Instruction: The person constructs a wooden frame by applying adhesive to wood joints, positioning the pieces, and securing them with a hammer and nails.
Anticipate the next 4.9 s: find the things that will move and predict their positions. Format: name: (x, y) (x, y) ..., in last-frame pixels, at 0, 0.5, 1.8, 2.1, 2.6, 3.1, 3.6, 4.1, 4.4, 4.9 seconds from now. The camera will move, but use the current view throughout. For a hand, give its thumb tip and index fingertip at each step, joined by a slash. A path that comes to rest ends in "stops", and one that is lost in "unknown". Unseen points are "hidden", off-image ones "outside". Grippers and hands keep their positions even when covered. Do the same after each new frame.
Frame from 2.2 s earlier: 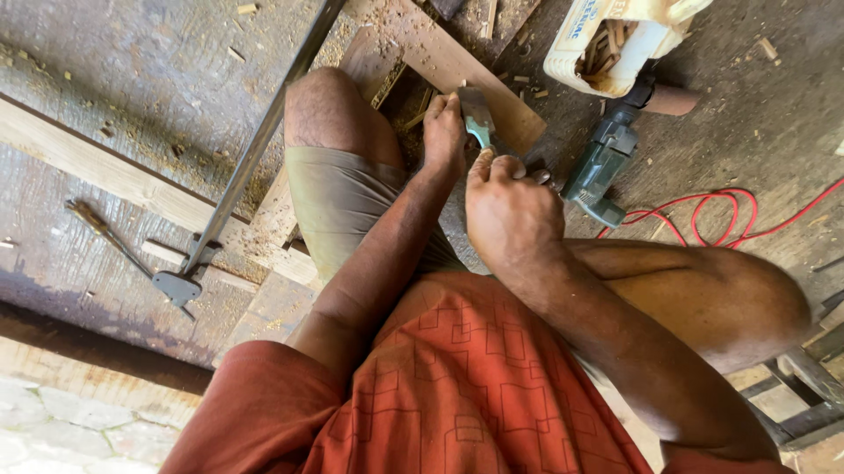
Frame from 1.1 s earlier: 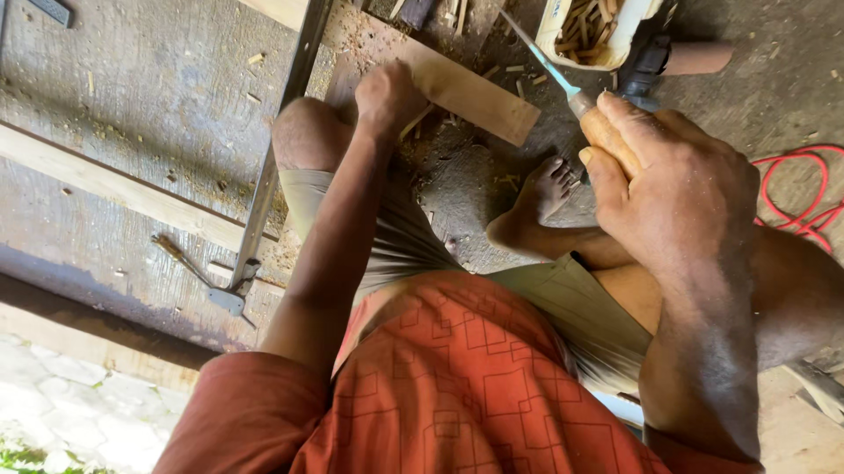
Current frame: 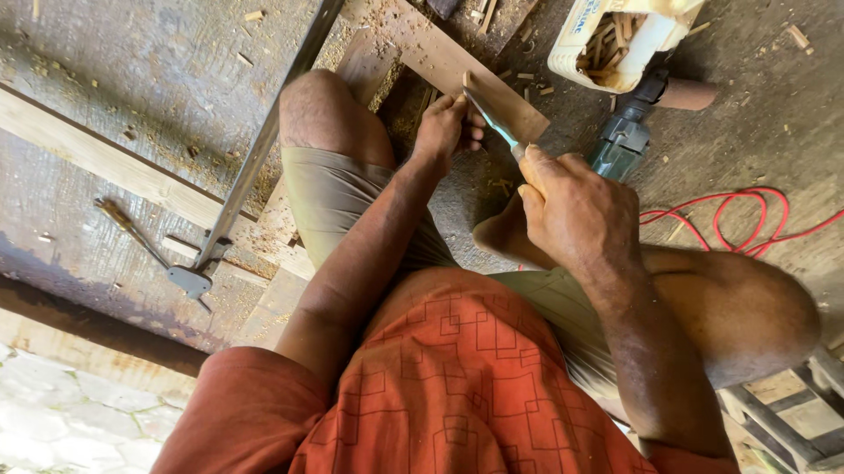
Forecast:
chisel with teal blade and wooden handle: (516, 147) (493, 143) (483, 134) (475, 127) (469, 146) (470, 120) (502, 147) (489, 169) (481, 158) (461, 145)
left hand: (464, 99)/(475, 106) (462, 100)/(473, 111) (459, 95)/(469, 105) (456, 97)/(467, 104) (457, 90)/(477, 100) (469, 78)/(476, 97) (456, 100)/(469, 109) stops
right hand: (523, 193)/(530, 153) (498, 194)/(505, 150) (490, 183)/(499, 143) (486, 173)/(492, 135) (478, 188)/(483, 147) (479, 173)/(481, 134) (505, 196)/(521, 148) (491, 216)/(503, 171) (483, 210)/(496, 162) (472, 174)/(478, 142)

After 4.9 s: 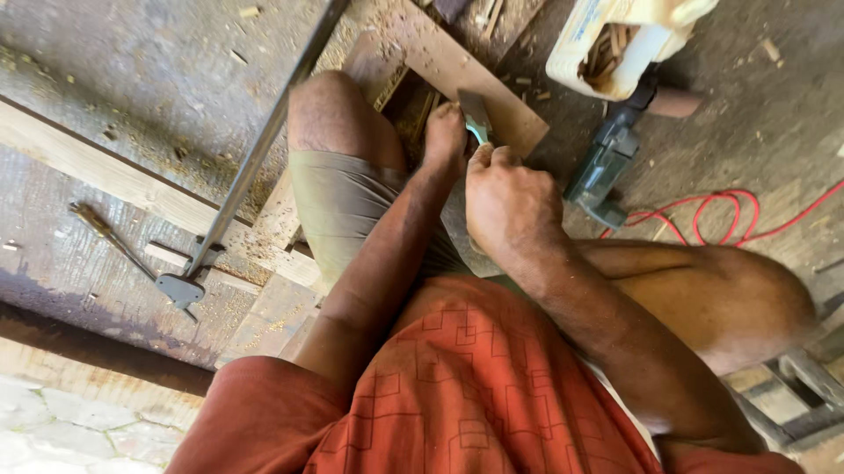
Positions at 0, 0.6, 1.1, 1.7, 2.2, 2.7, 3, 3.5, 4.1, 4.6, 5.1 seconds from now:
chisel with teal blade and wooden handle: (483, 138) (515, 140) (516, 143) (522, 140) (499, 140) (499, 141) (531, 118) (522, 136) (495, 111) (509, 159) (507, 120)
left hand: (467, 95)/(481, 99) (466, 83)/(474, 93) (464, 80)/(479, 93) (470, 81)/(476, 88) (464, 74)/(472, 86) (469, 74)/(475, 88) (483, 52)/(491, 72) (477, 75)/(490, 93) (481, 78)/(486, 94) (494, 70)/(503, 79) (481, 61)/(491, 73)
right hand: (494, 168)/(500, 135) (520, 188)/(528, 150) (503, 189)/(519, 163) (510, 186)/(524, 157) (488, 188)/(502, 153) (494, 186)/(504, 152) (528, 175)/(536, 123) (534, 186)/(533, 141) (475, 158)/(486, 144) (469, 178)/(517, 128) (500, 170)/(527, 147)

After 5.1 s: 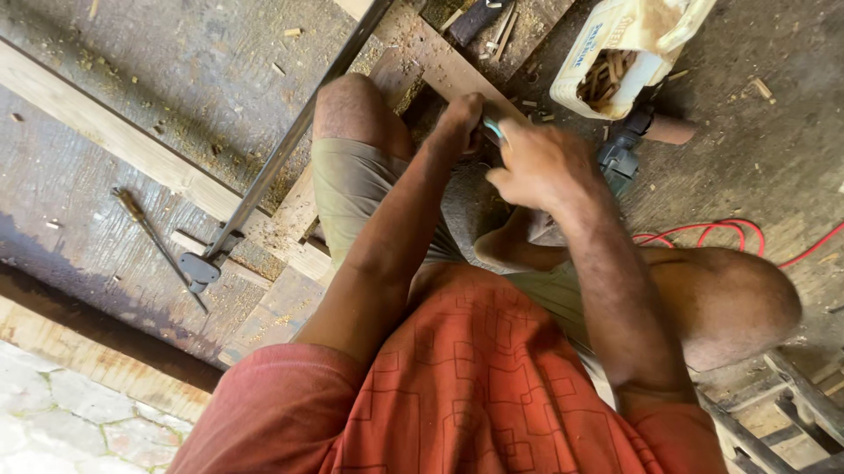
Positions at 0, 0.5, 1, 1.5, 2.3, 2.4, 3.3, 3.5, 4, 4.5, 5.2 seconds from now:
chisel with teal blade and wooden handle: (497, 130) (709, 90) (809, 92) (786, 99) (709, 119) (645, 120) (507, 161) (503, 158) (487, 136) (482, 153) (515, 156)
small wooden peg: hidden (491, 90) hidden hidden (468, 114) (476, 121) (475, 117) (476, 116) (472, 112) (471, 113) (474, 119)
left hand: (481, 96)/(490, 107) (499, 100)/(497, 107) (479, 55)/(463, 65) (443, 128)/(431, 120) (472, 122)/(470, 123) (483, 124)/(484, 129) (474, 122)/(483, 134) (474, 120)/(483, 131) (470, 118)/(483, 120) (478, 112)/(486, 128) (469, 125)/(481, 130)
right hand: (491, 173)/(515, 155) (700, 151)/(733, 97) (772, 163)/(839, 116) (753, 154)/(814, 114) (692, 164)/(714, 129) (647, 164)/(651, 141) (512, 202)/(516, 167) (507, 199)/(511, 162) (492, 174)/(497, 146) (487, 194)/(493, 158) (517, 196)/(530, 158)

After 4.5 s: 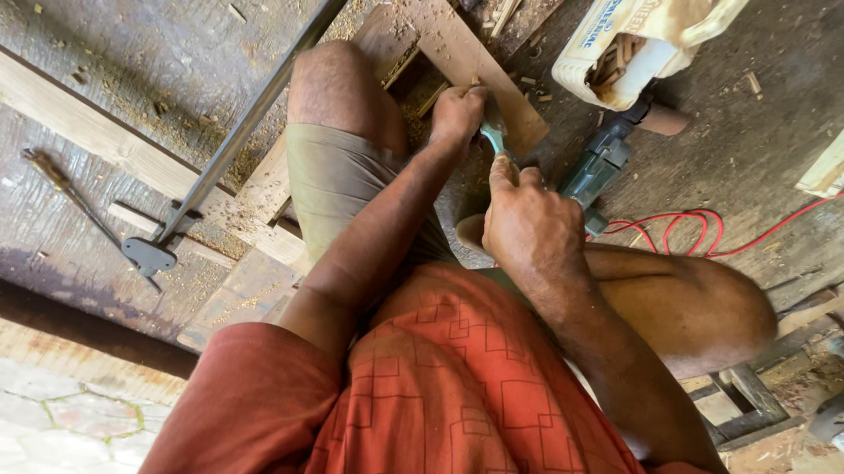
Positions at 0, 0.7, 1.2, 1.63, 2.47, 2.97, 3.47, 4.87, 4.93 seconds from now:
chisel with teal blade and wooden handle: (498, 147) (534, 154) (523, 165) (519, 139) (526, 143) outside (724, 188) (642, 172) (642, 172)
small wooden peg: (475, 83) (476, 90) (482, 89) (479, 86) (474, 86) (480, 85) (434, 11) outside outside
left hand: (484, 83)/(489, 101) (471, 97)/(483, 104) (480, 94)/(492, 111) (477, 95)/(490, 103) (468, 94)/(481, 106) (474, 96)/(479, 111) (426, 46)/(430, 56) outside outside
right hand: (500, 196)/(509, 154) (531, 199)/(550, 157) (521, 214)/(534, 176) (523, 187)/(531, 150) (525, 188)/(545, 149) (804, 235)/outside (760, 193)/(784, 177) unknown

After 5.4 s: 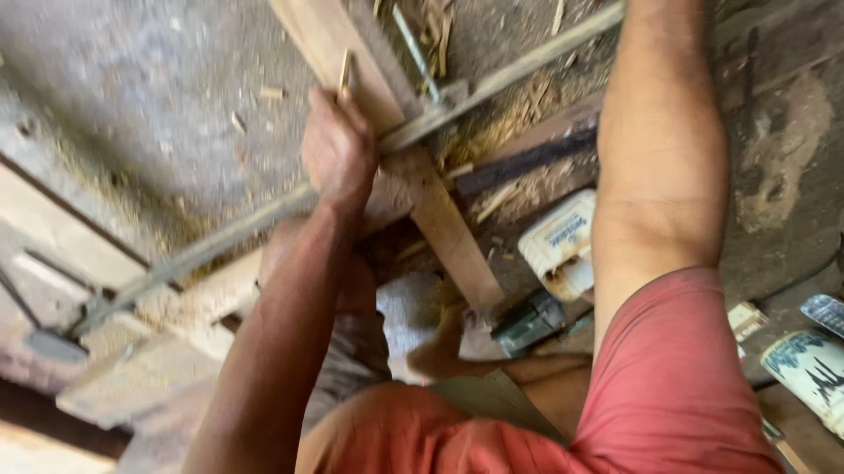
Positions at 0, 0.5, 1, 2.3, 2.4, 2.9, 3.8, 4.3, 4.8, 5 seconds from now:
small wooden peg: (346, 71) (348, 75) (350, 79) (449, 176) (457, 185) (483, 264) (576, 265) (570, 282) (576, 294) (570, 293)
white glue jar with blue label: hidden (627, 202) (562, 266) (559, 256) stops
left hand: (345, 86)/(340, 95) (344, 91)/(346, 107) (341, 75)/(333, 75) (427, 139)/(424, 140) (458, 184)/(453, 183) (473, 237)/(477, 233) (458, 163)/(444, 177) (449, 155)/(443, 151) (432, 147)/(436, 139) (433, 132)/(436, 141)

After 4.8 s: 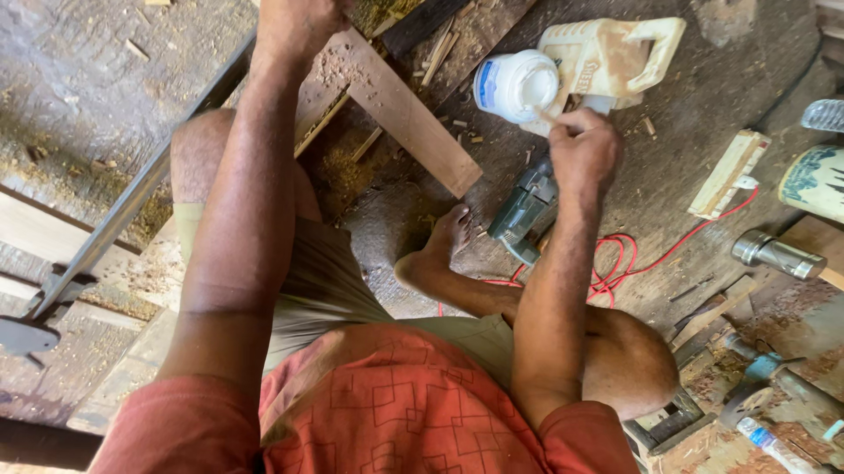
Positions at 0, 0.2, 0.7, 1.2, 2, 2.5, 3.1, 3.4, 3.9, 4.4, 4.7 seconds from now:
small wooden peg: (547, 117) (540, 116) (551, 105) (420, 64) hidden hidden hidden (338, 59) (338, 59) (338, 59) hidden
hammer with dark handle: (425, 21) (425, 21) (425, 21) (425, 21) (484, 9) (513, 76) (425, 139) (401, 116) (374, 128) (373, 111) (371, 121)
left hand: (343, 7)/outside outside outside (412, 56)/(423, 24) (337, 12)/(342, 9) (346, 37)/(350, 30) (332, 37)/(346, 34) outside outside/(253, 13) outside/(255, 12) outside/(251, 20)
right hand: (553, 126)/(557, 119) (550, 130)/(551, 118) (550, 127)/(546, 117) (428, 57)/(426, 38) outside (483, 91)/(511, 67) (425, 142)/(450, 106) (416, 132)/(439, 94) (406, 138)/(422, 103) stops

